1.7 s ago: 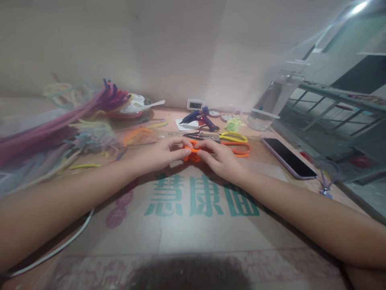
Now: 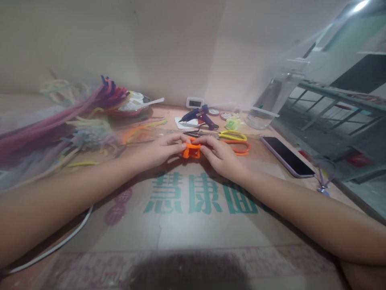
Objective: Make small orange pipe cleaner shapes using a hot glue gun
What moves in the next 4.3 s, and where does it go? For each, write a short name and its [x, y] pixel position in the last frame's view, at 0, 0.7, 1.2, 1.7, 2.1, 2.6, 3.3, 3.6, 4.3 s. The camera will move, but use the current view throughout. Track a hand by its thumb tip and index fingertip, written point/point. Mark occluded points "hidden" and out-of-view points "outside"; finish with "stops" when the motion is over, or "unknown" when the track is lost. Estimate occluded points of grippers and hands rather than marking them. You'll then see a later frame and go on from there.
left hand: [189, 147]/[188, 146] [187, 145]/[189, 146] [187, 147]/[188, 147] [189, 143]/[187, 148] [188, 141]/[187, 149] [187, 136]/[190, 144] [182, 135]/[184, 141] [186, 134]/[184, 141] [189, 141]/[192, 139]

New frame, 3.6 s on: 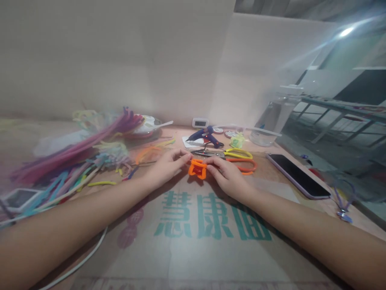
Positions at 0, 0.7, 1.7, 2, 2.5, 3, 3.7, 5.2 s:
orange pipe cleaner shape: [198, 168] [199, 166] [196, 169] [195, 169] [193, 168] [197, 166] [198, 163] [195, 160]
left hand: [193, 155]/[192, 161] [196, 162]/[199, 159] [188, 152]/[190, 160] [189, 159]/[190, 160] [190, 155]/[189, 161] [200, 169]/[200, 155] [199, 168]/[199, 163] [195, 166]/[195, 168]
right hand: [208, 166]/[201, 167] [208, 164]/[201, 164] [206, 166]/[200, 168] [205, 167]/[199, 169] [203, 167]/[197, 168] [206, 165]/[201, 166] [207, 163]/[210, 166] [201, 182]/[201, 186]

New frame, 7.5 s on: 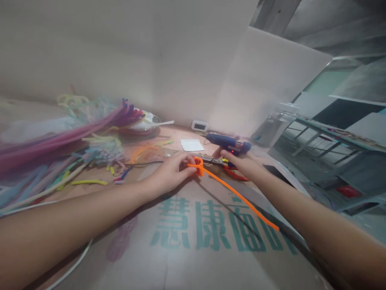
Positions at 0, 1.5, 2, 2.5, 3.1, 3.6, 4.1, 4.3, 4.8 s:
dark blue hot glue gun: [229, 144] hidden [232, 174] stops
left hand: [195, 168]/[193, 168] [194, 169]/[190, 168] [193, 169]/[189, 168] [192, 170]/[189, 168] [188, 173]/[189, 169] stops

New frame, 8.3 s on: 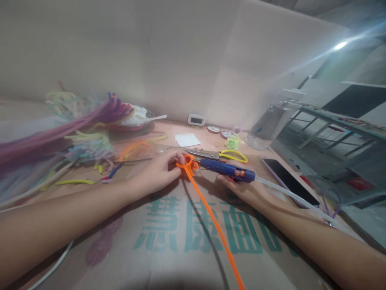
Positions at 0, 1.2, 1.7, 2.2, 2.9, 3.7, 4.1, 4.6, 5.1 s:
dark blue hot glue gun: [226, 169] [224, 166] [225, 158] [218, 142] [199, 133] stops
left hand: [180, 171]/[180, 167] [181, 172]/[180, 168] [180, 173]/[181, 170] [179, 173]/[184, 169] [179, 173]/[184, 170] [181, 165]/[182, 165] [180, 166]/[182, 166] [181, 174]/[188, 171] [191, 175]/[186, 170]
right hand: [216, 173]/[218, 174] [216, 171]/[216, 172] [219, 162]/[219, 170] [214, 149]/[215, 155] [198, 141]/[205, 144] [201, 175]/[207, 174] [205, 158]/[199, 159] [204, 162]/[201, 163] [200, 167]/[196, 168]

